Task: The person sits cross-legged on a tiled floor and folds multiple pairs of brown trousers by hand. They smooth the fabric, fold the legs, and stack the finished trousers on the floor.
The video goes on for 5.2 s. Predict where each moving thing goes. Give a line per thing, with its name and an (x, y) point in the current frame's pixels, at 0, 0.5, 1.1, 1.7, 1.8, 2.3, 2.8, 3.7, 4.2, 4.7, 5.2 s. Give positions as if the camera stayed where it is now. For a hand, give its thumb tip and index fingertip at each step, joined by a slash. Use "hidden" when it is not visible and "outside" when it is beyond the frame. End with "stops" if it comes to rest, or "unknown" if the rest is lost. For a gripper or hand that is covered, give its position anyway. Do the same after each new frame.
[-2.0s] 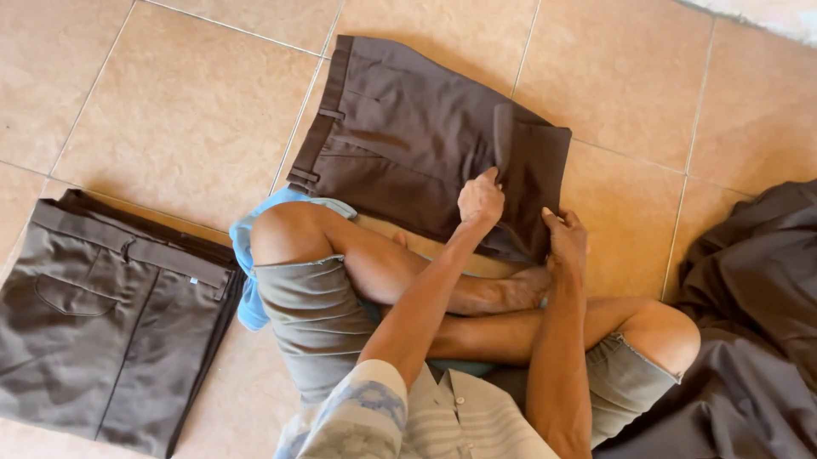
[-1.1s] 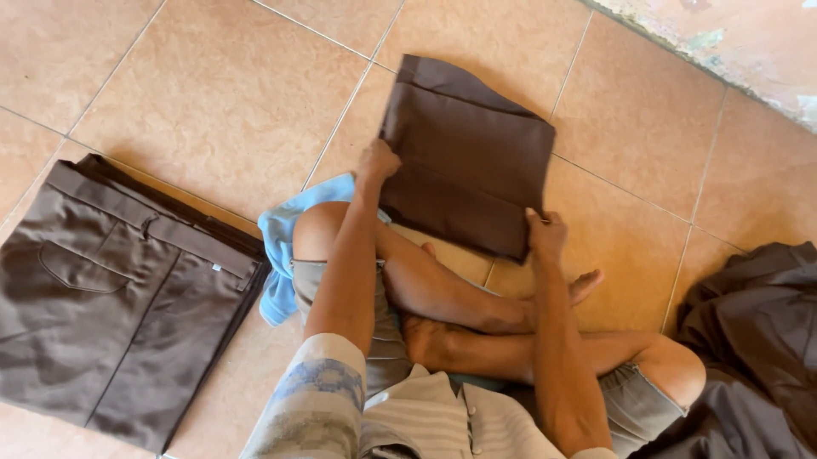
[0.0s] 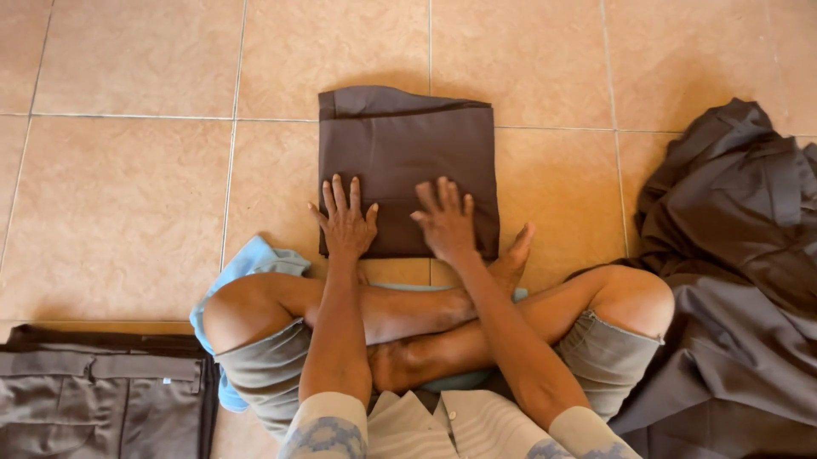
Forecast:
brown trousers: (407, 168) (411, 172) (418, 172) (416, 165) (417, 164) (421, 160) (423, 165) (393, 155) (402, 155) (407, 156) (414, 155)
left hand: (376, 204)/(355, 177) (380, 202)/(360, 174) (382, 202)/(361, 174) (346, 212)/(309, 196) (354, 225)/(315, 222) (376, 227)/(351, 216) (363, 249)/(354, 243) (402, 272)/(394, 254) (327, 200)/(311, 199) (348, 210)/(335, 218) (343, 205)/(336, 211)
right hand: (416, 212)/(428, 182) (400, 168)/(415, 134) (456, 164)/(480, 136) (439, 216)/(468, 191) (440, 214)/(469, 190) (386, 177)/(412, 177) (364, 216)/(365, 198) (474, 201)/(496, 193) (483, 212)/(493, 210) (451, 198)/(470, 175) (481, 201)/(500, 186)

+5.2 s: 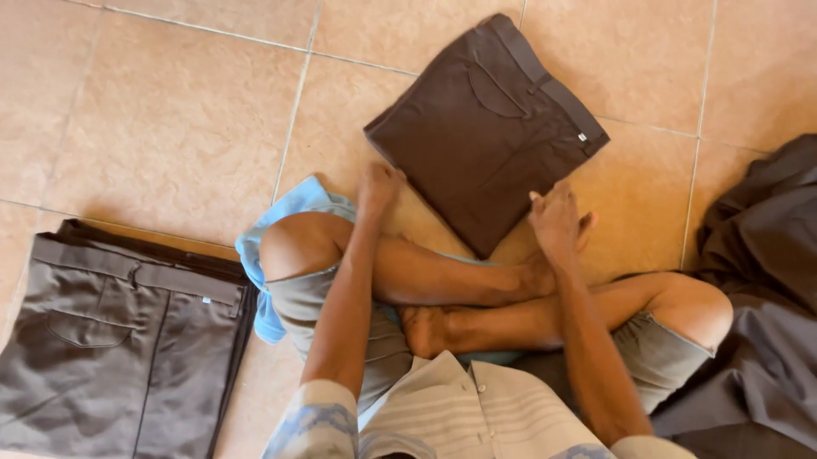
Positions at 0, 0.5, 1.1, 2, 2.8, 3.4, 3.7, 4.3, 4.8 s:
brown trousers: (485, 131) (483, 135) (484, 141) (483, 148) (442, 134) (459, 142) stops
left hand: (402, 169)/(392, 175) (372, 138)/(372, 141) (368, 134)/(369, 136) (369, 140)/(367, 136) (364, 169)/(342, 140) (432, 175)/(405, 143) (437, 166)/(402, 136) (439, 167)/(405, 133) (443, 175)/(406, 135)
right hand: (542, 191)/(564, 179) (492, 242)/(501, 237) (481, 251)/(488, 250) (483, 256)/(495, 270) (487, 252)/(482, 254) (531, 206)/(546, 208) (498, 173)/(528, 146) (497, 175)/(526, 152) (526, 180)/(553, 175)

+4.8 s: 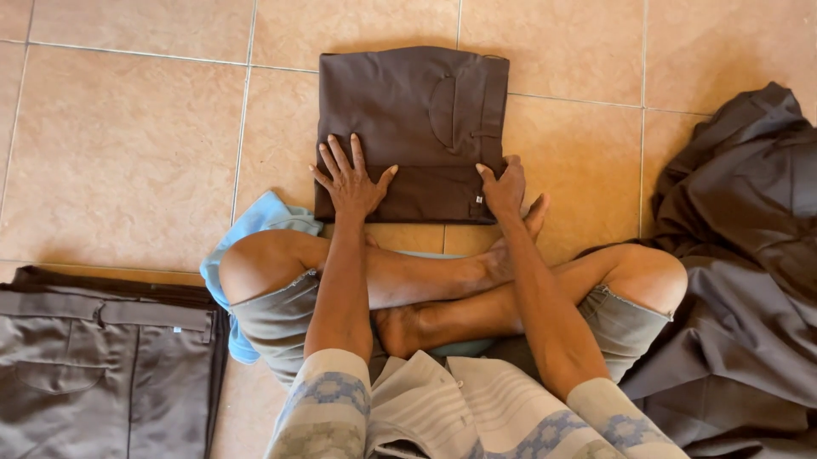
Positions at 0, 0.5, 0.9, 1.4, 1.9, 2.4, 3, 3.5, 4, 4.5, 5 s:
brown trousers: (411, 135) (414, 130) (416, 133) (417, 137) (419, 139) (418, 136) (425, 146) (381, 150) outside outside (468, 278)
left hand: (395, 171)/(353, 136) (404, 170)/(361, 131) (342, 161)/(316, 159) (376, 175)/(352, 143) (347, 157)/(312, 160) (352, 154)/(319, 157) (361, 158)/(345, 153) (286, 179)/(288, 169) outside outside (188, 364)/(128, 373)
right hand: (478, 166)/(505, 158) (431, 173)/(449, 141) (477, 173)/(504, 170) (464, 176)/(485, 149) (478, 162)/(508, 167) (478, 152)/(508, 165) (478, 158)/(502, 160) (448, 123)/(454, 114) (107, 270)/(123, 244) (133, 337)/(138, 312) (242, 281)/(229, 238)

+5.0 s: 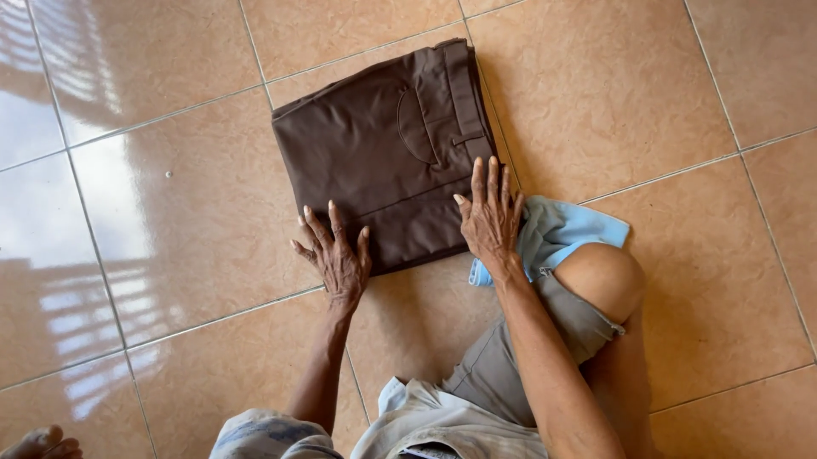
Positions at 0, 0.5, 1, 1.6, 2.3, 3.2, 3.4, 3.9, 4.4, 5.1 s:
brown trousers: hidden hidden hidden outside outside outside outside (727, 375) (660, 228) (548, 211)
left hand: (364, 228)/(330, 205) (568, 229)/(553, 187) (757, 283)/(767, 219) outside outside outside/(757, 458) outside (710, 303)/(715, 274) (579, 210)/(567, 197) (530, 193)/(501, 164)
right hand: (460, 194)/(478, 159) (689, 261)/(742, 247) outside outside outside outside outside (701, 427)/outside (770, 344)/(804, 349) (548, 297)/(591, 281)

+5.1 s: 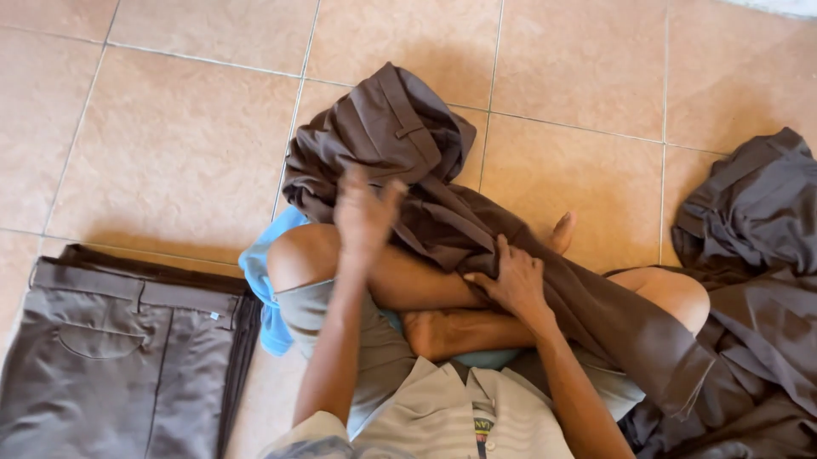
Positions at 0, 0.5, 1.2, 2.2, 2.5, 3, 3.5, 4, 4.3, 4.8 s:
brown trousers: (428, 191) (382, 169) (456, 180) (446, 178) (469, 185) (455, 189) (470, 177) (463, 186) (436, 188) (444, 182)
left hand: (400, 185)/(359, 171) (391, 163)/(366, 149) (412, 203)/(442, 185) (440, 196)/(423, 200) (492, 214)/(466, 194) (454, 195)/(456, 199) (537, 236)/(530, 166) (474, 182)/(473, 178) (325, 171)/(328, 174) (354, 145)/(358, 142)
right hand: (469, 275)/(502, 235) (363, 251)/(382, 239) (526, 158)/(546, 151) (501, 192)/(509, 189) (573, 163)/(577, 180) (509, 249)/(510, 208) (546, 229)/(556, 197) (532, 220)/(521, 194) (512, 231)/(530, 209) (494, 239)/(491, 237)

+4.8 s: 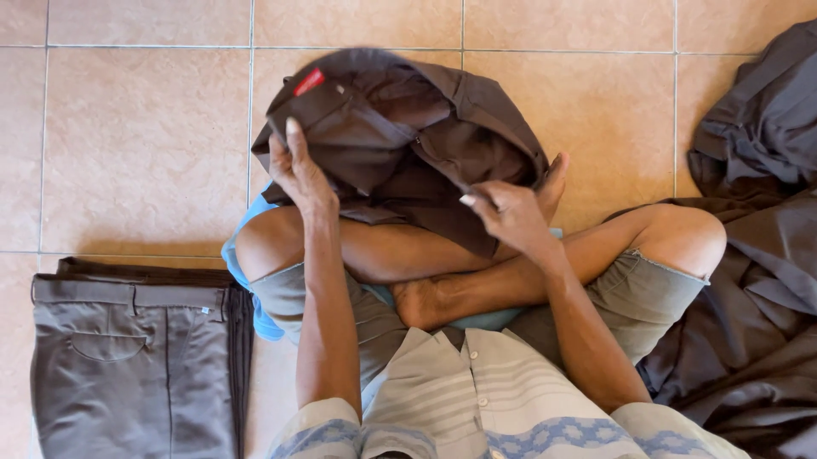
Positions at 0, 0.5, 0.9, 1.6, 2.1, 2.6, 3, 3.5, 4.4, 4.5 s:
brown trousers: (402, 147) (401, 147) (407, 143) (460, 158) (376, 101) (333, 129) (380, 130) (409, 127) (431, 135) (432, 137)
left hand: (295, 121)/(299, 116) (422, 147)/(421, 148) (389, 88)/(394, 88) (575, 122)/(599, 114) (285, 35)/(267, 28) (213, 84)/(214, 100) (171, 128)/(165, 141) (183, 157)/(175, 169) (181, 165)/(174, 174) (181, 165)/(175, 176)
right hand: (470, 200)/(468, 199) (466, 257)/(463, 211) (527, 158)/(521, 174) (576, 162)/(587, 141) (418, 211)/(438, 169) (431, 183)/(421, 171) (531, 119)/(560, 90) (591, 129)/(600, 126) (539, 157)/(532, 136) (526, 164)/(525, 129)

